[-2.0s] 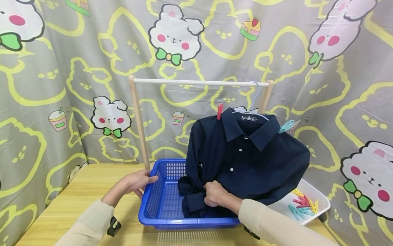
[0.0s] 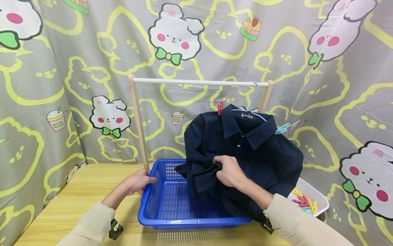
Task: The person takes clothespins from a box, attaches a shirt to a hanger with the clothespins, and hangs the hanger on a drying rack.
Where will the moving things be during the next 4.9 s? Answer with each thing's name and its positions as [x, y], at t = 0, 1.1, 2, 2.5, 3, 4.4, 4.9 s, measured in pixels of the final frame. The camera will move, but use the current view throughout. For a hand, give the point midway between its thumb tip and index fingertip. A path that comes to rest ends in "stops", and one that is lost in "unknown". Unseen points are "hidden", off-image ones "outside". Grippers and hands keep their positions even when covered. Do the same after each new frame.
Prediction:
blue plastic basket: [192, 195] [185, 201] [174, 205] [161, 206] [160, 205] [165, 205] [168, 205]
navy shirt clipped to a hanger: [243, 160] [250, 159] [253, 160] [253, 164] [253, 166] stops
left hand: [154, 184] [145, 189] [131, 193] [119, 194] [116, 195] [122, 192] [125, 191]
right hand: [218, 171] [237, 152] [245, 158] [244, 169] [240, 179] [234, 187] [234, 187]

